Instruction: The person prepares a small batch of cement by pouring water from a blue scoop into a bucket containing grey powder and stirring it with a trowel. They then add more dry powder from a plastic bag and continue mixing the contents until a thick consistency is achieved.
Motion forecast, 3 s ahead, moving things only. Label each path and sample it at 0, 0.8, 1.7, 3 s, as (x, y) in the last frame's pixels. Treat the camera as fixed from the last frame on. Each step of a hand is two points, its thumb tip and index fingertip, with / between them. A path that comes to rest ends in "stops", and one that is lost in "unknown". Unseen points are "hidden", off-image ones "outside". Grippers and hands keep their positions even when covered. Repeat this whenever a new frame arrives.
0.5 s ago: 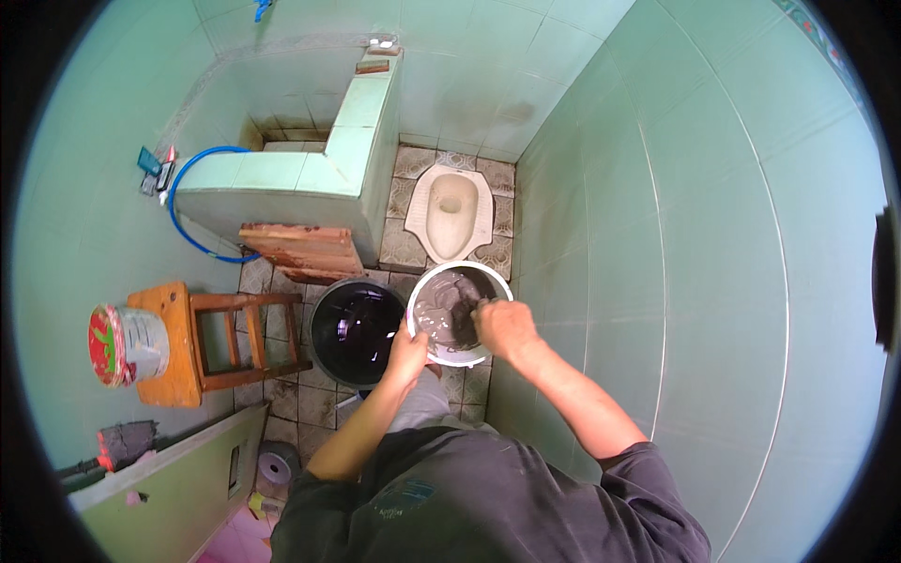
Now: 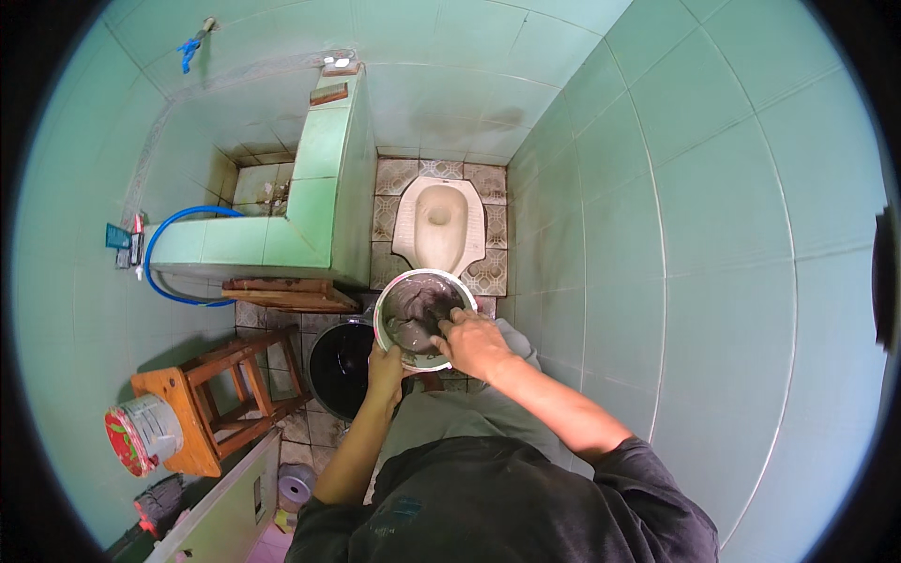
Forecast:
white plastic bucket of cement: (424, 318) (438, 213) (433, 212) (437, 219)
small dark-handled trowel: (442, 315) (460, 228) (450, 217) (455, 228)
left hand: (398, 346)/(398, 327) (420, 234)/(414, 227) (416, 229)/(412, 229) (418, 241)/(407, 234)
right hand: (439, 337)/(448, 326) (515, 204)/(519, 204) (499, 190)/(501, 180) (484, 197)/(488, 196)

